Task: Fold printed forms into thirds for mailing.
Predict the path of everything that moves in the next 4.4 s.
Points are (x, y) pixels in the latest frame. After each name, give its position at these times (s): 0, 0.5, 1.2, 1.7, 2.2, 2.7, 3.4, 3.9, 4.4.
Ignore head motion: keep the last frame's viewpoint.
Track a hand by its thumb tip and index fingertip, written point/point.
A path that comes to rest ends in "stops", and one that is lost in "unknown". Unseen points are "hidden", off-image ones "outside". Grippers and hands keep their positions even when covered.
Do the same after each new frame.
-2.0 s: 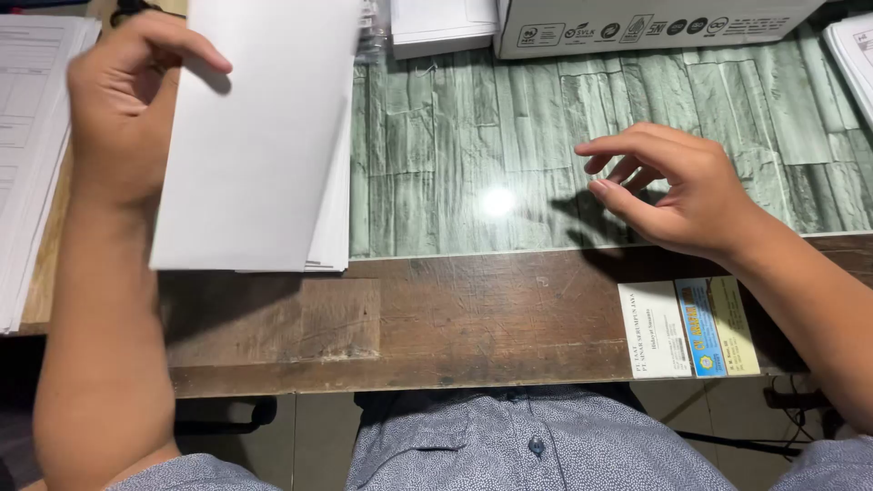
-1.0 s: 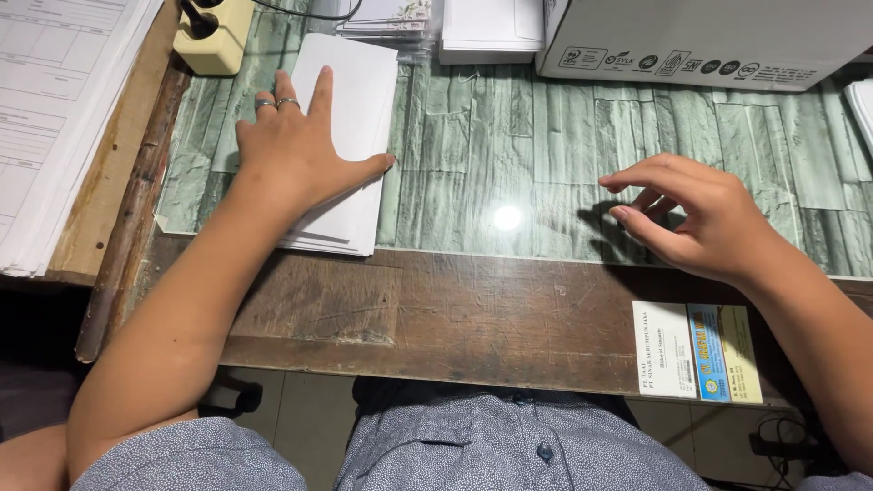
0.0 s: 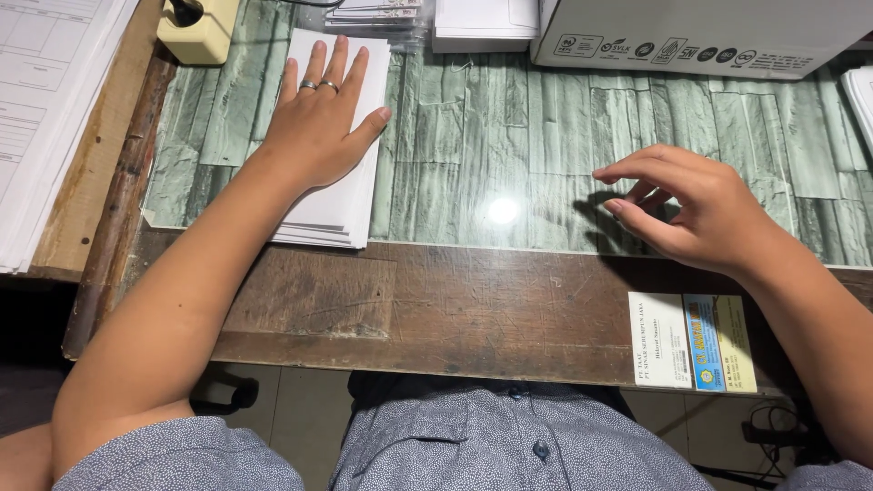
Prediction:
printed form sheet: (862, 101) (862, 101) (862, 101) (862, 101) (862, 101) (862, 101) (862, 101) (862, 101) outside
left hand: (386, 111)/(363, 50) (386, 112)/(365, 53) (360, 104)/(362, 62) (388, 116)/(374, 53) (378, 120)/(366, 61) (467, 49)/outside (568, 286)/(600, 205) (548, 278)/(576, 198) (550, 280)/(576, 201)
right hand: (612, 209)/(600, 180) (612, 206)/(598, 180) (610, 210)/(597, 183) (612, 211)/(598, 184) (612, 212)/(595, 185) (616, 211)/(601, 184) (663, 214)/(650, 187) outside outside

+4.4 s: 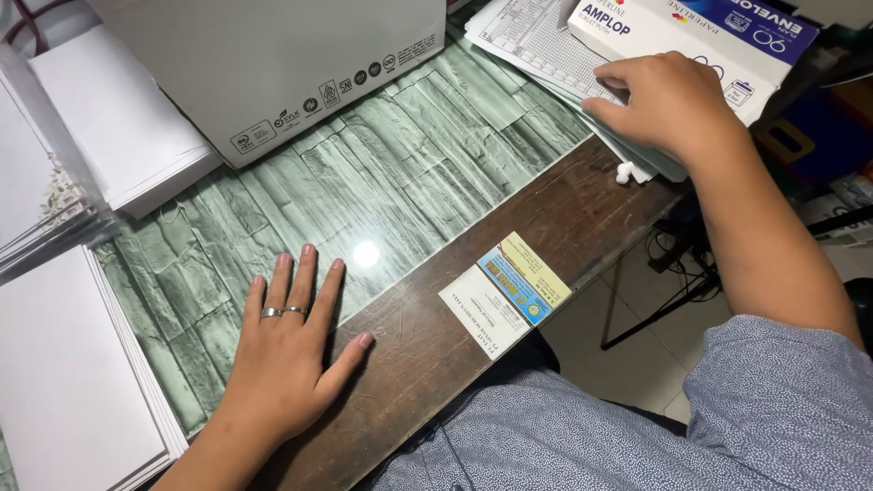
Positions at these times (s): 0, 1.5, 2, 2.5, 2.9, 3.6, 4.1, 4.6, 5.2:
printed form sheet: (587, 65) (631, 76) (623, 44) outside (159, 420) (224, 367) (281, 340) (292, 373) (270, 373)
left hand: (370, 337)/(340, 262) (369, 339)/(339, 261) (366, 336)/(335, 260) (380, 302)/(381, 293) (339, 391)/(284, 311) (368, 429)/(284, 322) (300, 374)/(330, 349) outside/(358, 362) (384, 449)/(358, 338)
right hand: (590, 103)/(632, 108) (592, 51)/(617, 58) (670, 30)/(680, 31) (443, 168)/(414, 146) (364, 199)/(355, 186) (349, 212)/(330, 171) (356, 186)/(336, 153) (348, 223)/(324, 204) (341, 205)/(326, 197)

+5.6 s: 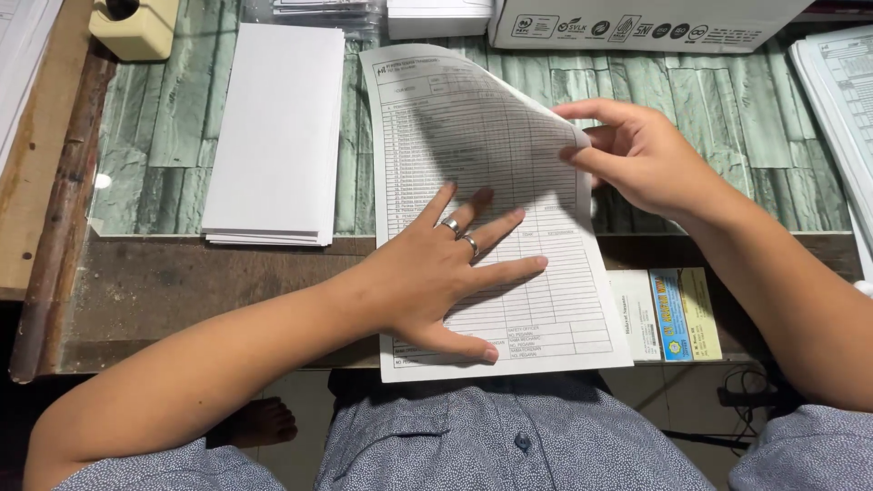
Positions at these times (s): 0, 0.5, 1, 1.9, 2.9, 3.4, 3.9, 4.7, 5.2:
printed form sheet: (491, 218) (480, 193) (458, 184) (469, 187) (482, 193) (483, 196) (482, 198) (485, 199) (489, 201)
left hand: (496, 359)/(544, 262) (480, 332)/(538, 256) (495, 301)/(498, 270) (486, 258)/(504, 252) (491, 252)/(506, 251) (490, 251)/(506, 260) (490, 257)/(499, 268) (485, 248)/(472, 276) (494, 250)/(476, 277)
right hand: (560, 154)/(543, 122) (579, 132)/(587, 110) (562, 197)/(545, 194) (550, 251)/(528, 190) (570, 273)/(527, 149) (571, 283)/(530, 142) (573, 285)/(530, 146) (620, 187)/(585, 107) (641, 189)/(573, 141)

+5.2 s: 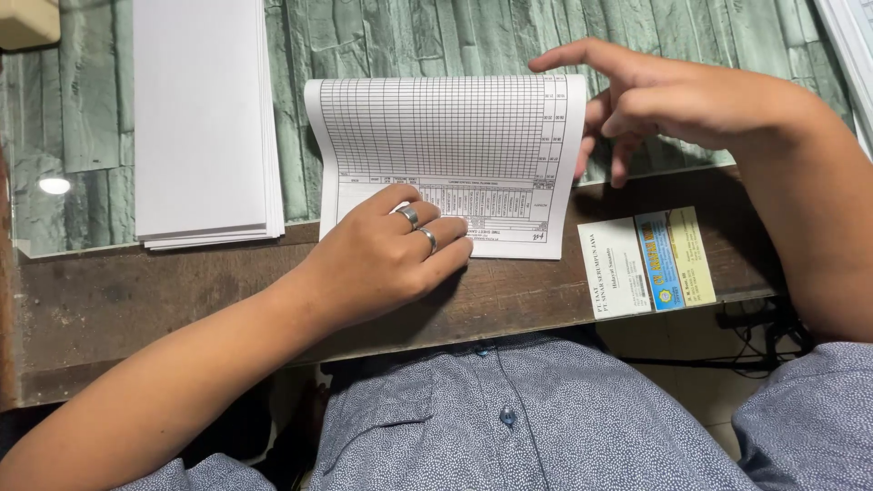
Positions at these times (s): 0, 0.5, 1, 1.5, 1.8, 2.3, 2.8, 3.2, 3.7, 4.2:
printed form sheet: (445, 164) (425, 154) (429, 161) (431, 152) (429, 144) (422, 138) (424, 139) (426, 138) (428, 137) (515, 85)
left hand: (454, 221)/(438, 254) (451, 202)/(451, 228) (460, 229)/(456, 217) (453, 219)/(454, 206) (447, 215)/(452, 206) (446, 211)/(452, 198) (448, 213)/(452, 199) (446, 211)/(451, 200) (451, 214)/(452, 199) (385, 135)/(371, 124)
right hand: (618, 128)/(537, 79) (538, 158)/(524, 44) (518, 185)/(526, 176) (528, 169)/(510, 162) (525, 170)/(509, 161) (525, 159)/(515, 152) (526, 157)/(517, 154) (527, 160)/(524, 163) (528, 155)/(519, 157) outside

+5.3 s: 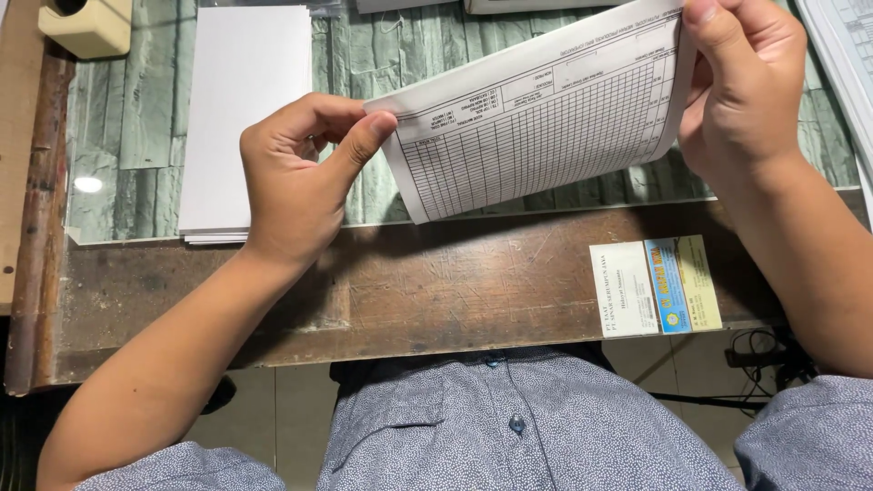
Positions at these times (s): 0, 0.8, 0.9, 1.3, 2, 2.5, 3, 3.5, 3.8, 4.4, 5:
printed form sheet: (535, 116) (517, 98) (516, 97) (519, 115) (533, 152) (519, 197) (520, 195) (554, 195) (558, 196) (564, 216) (565, 219)
left hand: (387, 118)/(384, 113) (366, 103)/(361, 105) (365, 102)/(359, 95) (362, 101)/(355, 98) (404, 232)/(399, 222) (428, 285)/(422, 280) (432, 264)/(419, 275) (431, 222)/(431, 209) (434, 232)/(435, 208) (433, 231)/(430, 214) (434, 235)/(429, 213)
right hand: outside/(686, 18) (701, 1)/(690, 11) (699, 1)/(692, 15) (691, 10)/(693, 9) (708, 189)/(688, 167) (643, 264)/(635, 250) (649, 273)/(637, 252) (724, 205)/(724, 202) (734, 207)/(733, 202) (742, 209)/(739, 204) (745, 207)/(741, 201)

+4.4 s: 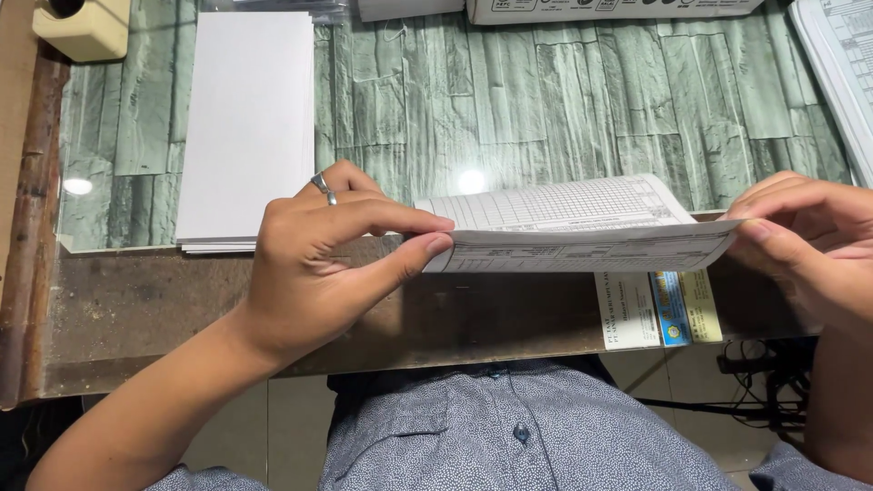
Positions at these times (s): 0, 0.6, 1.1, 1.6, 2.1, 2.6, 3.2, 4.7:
printed form sheet: (573, 229) (574, 232) (573, 230) (573, 210) (538, 236) (528, 218) (531, 215) (522, 221)
left hand: (446, 246)/(444, 229) (446, 250)/(443, 228) (445, 245)/(440, 230) (419, 197)/(412, 203) (423, 320)/(425, 306) (430, 305)/(425, 298) (465, 315)/(429, 317) (466, 345)/(452, 295)
right hand: (747, 224)/(744, 218) (750, 221)/(745, 216) (746, 225)/(745, 217) (778, 171)/(779, 159) (686, 300)/(677, 284) (647, 288)/(637, 271) (634, 287)/(641, 280) (532, 229)/(540, 138)

